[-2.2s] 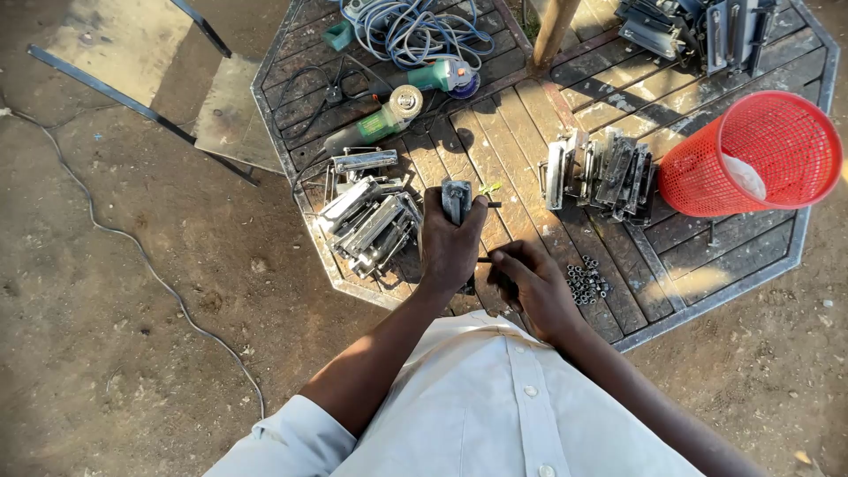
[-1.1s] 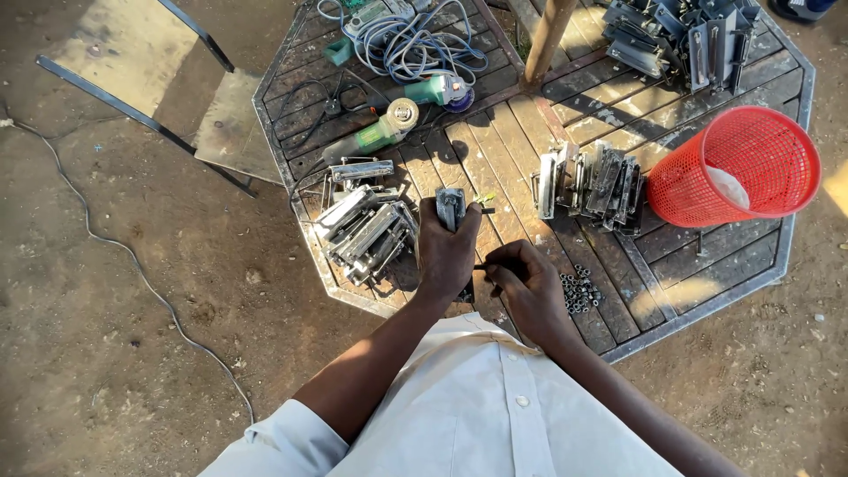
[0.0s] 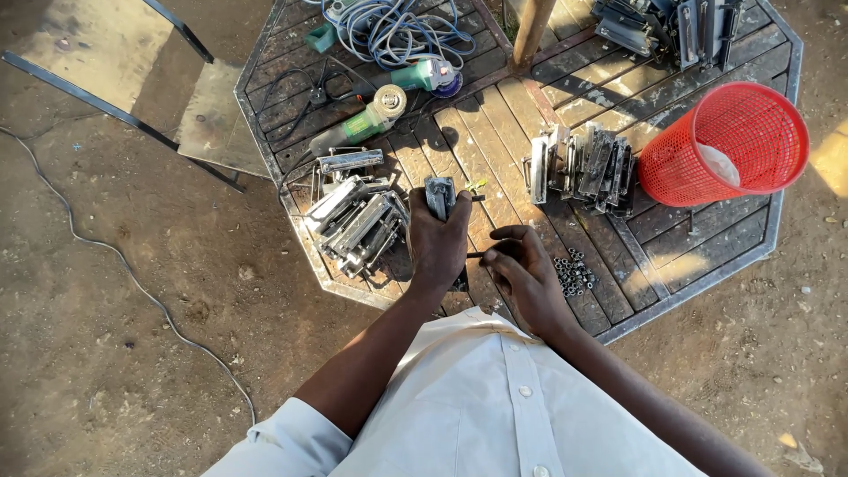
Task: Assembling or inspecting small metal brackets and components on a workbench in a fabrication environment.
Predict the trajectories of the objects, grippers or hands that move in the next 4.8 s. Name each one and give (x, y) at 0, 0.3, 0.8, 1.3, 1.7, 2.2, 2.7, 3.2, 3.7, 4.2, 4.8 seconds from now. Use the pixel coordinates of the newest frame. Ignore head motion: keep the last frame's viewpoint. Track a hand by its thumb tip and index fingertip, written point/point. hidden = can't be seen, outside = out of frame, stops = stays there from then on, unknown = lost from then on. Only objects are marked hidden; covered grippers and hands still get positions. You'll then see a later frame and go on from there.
metal bracket with bolts: (444, 229) (448, 228) (448, 224) (449, 224) (472, 237) (474, 242) (474, 240) (471, 244) (466, 252) stops
left hand: (466, 192)/(447, 197) (472, 192)/(452, 198) (472, 188)/(453, 196) (471, 187)/(453, 196) (477, 202)/(484, 192) (470, 195)/(475, 201) (473, 204)/(470, 190) (479, 220)/(469, 191) (454, 200)/(462, 207) (479, 228)/(472, 198) (468, 212)/(475, 204)
right hand: (492, 252)/(493, 238) (491, 255)/(494, 242) (497, 241)/(488, 251) (496, 241)/(486, 249) (519, 210)/(508, 223) (491, 205)/(486, 202) (499, 195)/(481, 202) (497, 190)/(485, 201) (479, 211)/(470, 202) (486, 202)/(477, 218) (488, 210)/(490, 208)

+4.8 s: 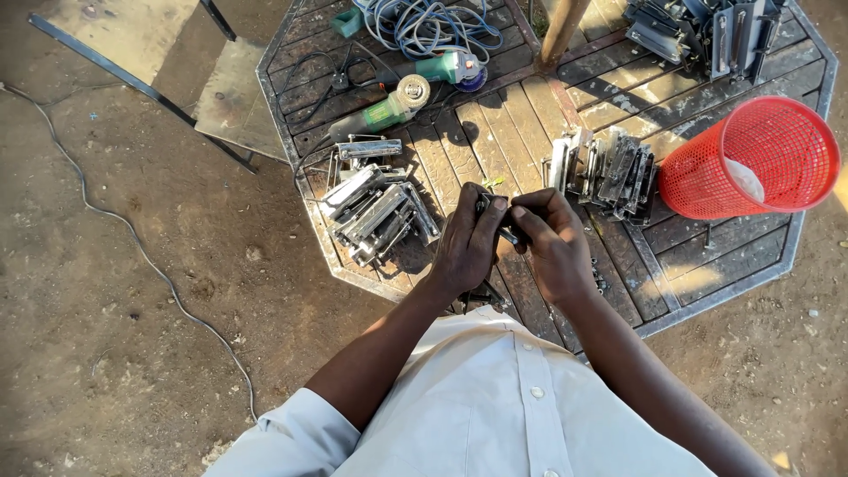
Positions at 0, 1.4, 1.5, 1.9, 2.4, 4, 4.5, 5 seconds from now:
metal bracket with bolts: (486, 246) (488, 246) (489, 246) (491, 244) (492, 244) (461, 243) (487, 239) (487, 239)
left hand: (495, 207)/(501, 199) (500, 214)/(502, 186) (499, 208)/(504, 191) (506, 216)/(505, 195) (507, 205)/(517, 195) (467, 212)/(471, 207) (480, 198)/(476, 205) (498, 211)/(504, 190)

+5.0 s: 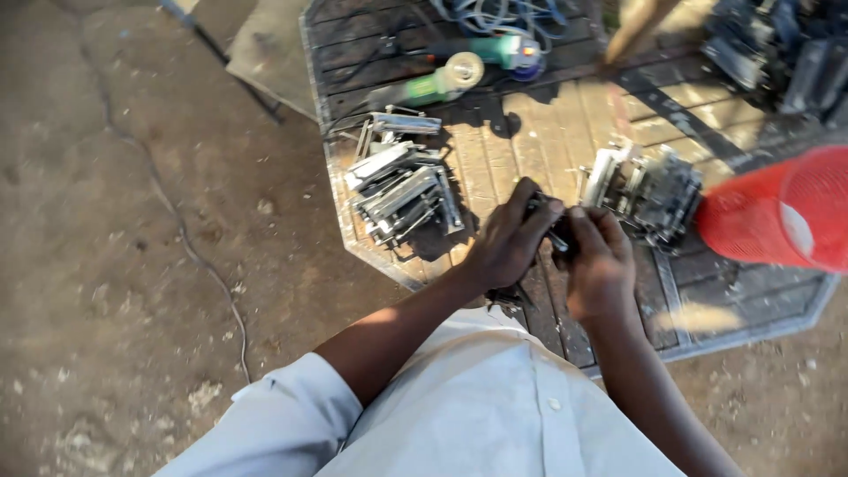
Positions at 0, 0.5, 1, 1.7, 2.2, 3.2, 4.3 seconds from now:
metal bracket with bolts: (527, 249) (549, 259) (561, 264) (558, 267) (562, 267) (533, 242) (552, 232)
left hand: (546, 222)/(559, 202) (567, 245)/(580, 215) (580, 252)/(594, 225) (570, 244)/(586, 229) (590, 232)/(582, 233) (543, 179)/(539, 188) (552, 157)/(545, 168)
right hand: (579, 213)/(576, 219) (600, 226)/(594, 224) (604, 231)/(595, 233) (609, 239)/(604, 235) (613, 246)/(614, 234) (575, 257)/(554, 277) (586, 267)/(563, 271)

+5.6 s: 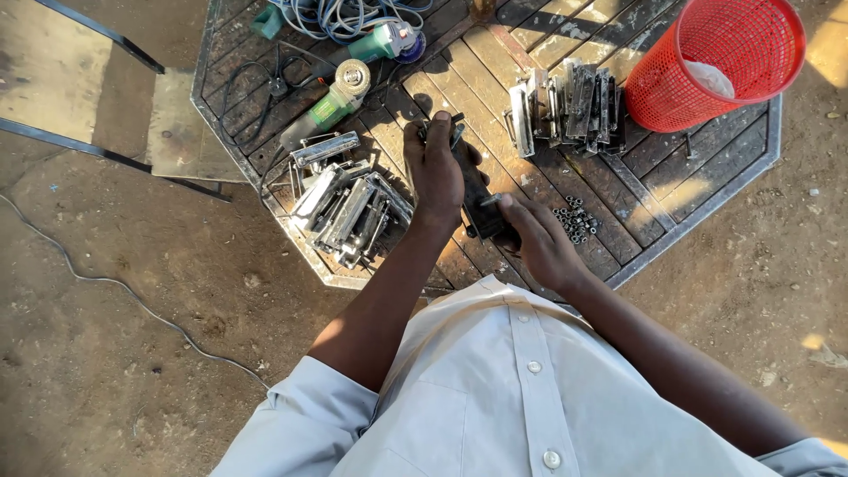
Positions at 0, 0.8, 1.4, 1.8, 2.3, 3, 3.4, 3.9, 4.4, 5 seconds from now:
metal bracket with bolts: (470, 183) (468, 190) (444, 221) (414, 261) (362, 217) (358, 172) stops
metal bracket with bolts: (521, 121) (521, 121) (521, 121) (521, 121) (521, 121) (521, 121) (514, 107) (490, 148) (464, 195) (459, 221)
left hand: (439, 113)/(441, 126) (434, 129)/(436, 140) (423, 161)/(416, 168) (404, 199)/(380, 211) (374, 170)/(359, 170) (435, 202)/(409, 185) (475, 192)/(462, 185) (462, 122)/(479, 142) (488, 166)/(475, 172) (494, 189)/(452, 182)
right hand: (511, 201)/(482, 220) (512, 204)/(486, 224) (562, 233)/(557, 227) (579, 222)/(607, 213) (560, 227)/(601, 208) (514, 146)/(528, 124) (513, 118)/(521, 112) (478, 153)/(484, 146) (478, 212)/(475, 200) (494, 198)/(501, 183)

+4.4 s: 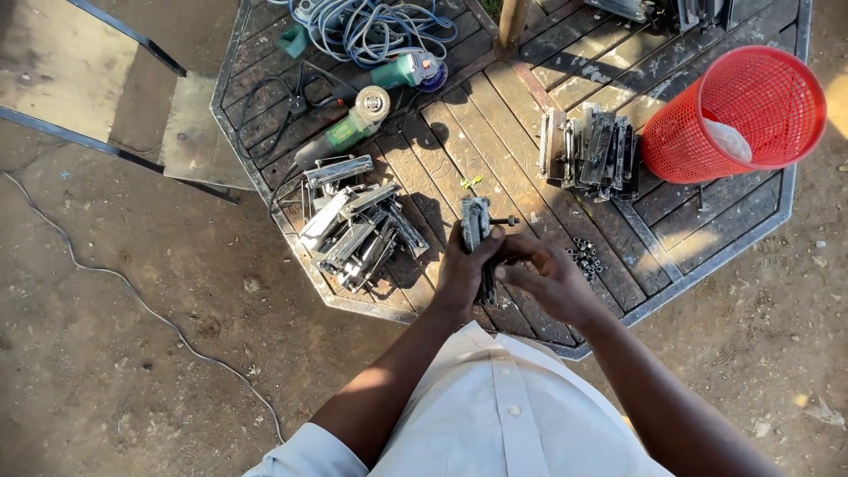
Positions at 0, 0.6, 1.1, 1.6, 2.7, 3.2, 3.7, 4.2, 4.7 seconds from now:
metal bracket with bolts: (478, 249) (472, 277) (476, 293) (472, 281) (474, 274) (472, 269) (467, 271) (438, 285) (424, 284)
left hand: (505, 223)/(491, 224) (511, 254)/(467, 232) (485, 255)/(473, 261) (477, 242)/(456, 232) (475, 229)/(478, 247) (475, 224)/(479, 237) (468, 227)/(471, 236) (448, 239)/(447, 240) (428, 232)/(433, 237)
right hand: (491, 268)/(489, 255) (510, 262)/(517, 246) (516, 270)/(512, 268) (517, 269)/(518, 253) (518, 247)/(511, 245) (510, 245)/(509, 231) (505, 254)/(500, 235) (465, 260)/(457, 260) (456, 254)/(443, 259)

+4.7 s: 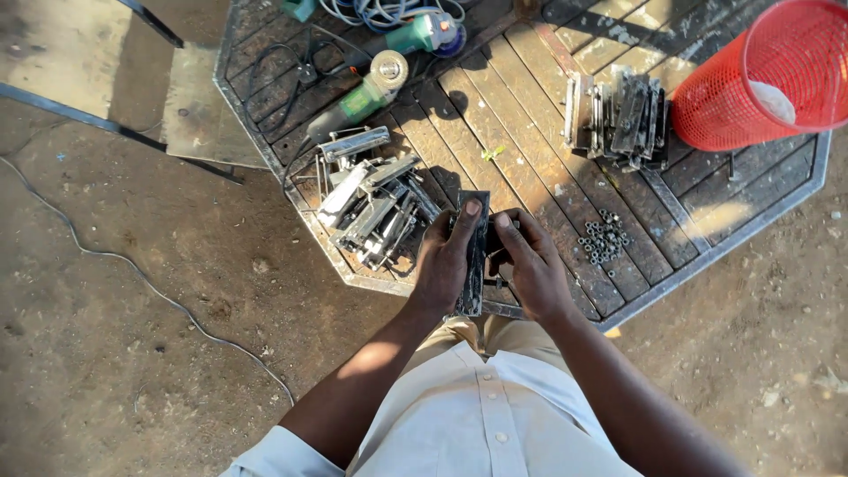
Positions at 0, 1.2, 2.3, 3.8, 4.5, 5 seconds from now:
metal bracket with bolts: (470, 253) (514, 214) (530, 231) (538, 250) (528, 242) (525, 240)
left hand: (481, 195)/(475, 205) (527, 151)/(488, 174) (517, 178)/(490, 208) (547, 188)/(519, 207) (532, 186)/(486, 194) (528, 186)/(489, 196)
right hand: (500, 221)/(485, 228) (588, 162)/(560, 191) (580, 237)/(560, 234) (563, 261)/(554, 259) (570, 257)/(556, 258) (570, 256)/(556, 258)

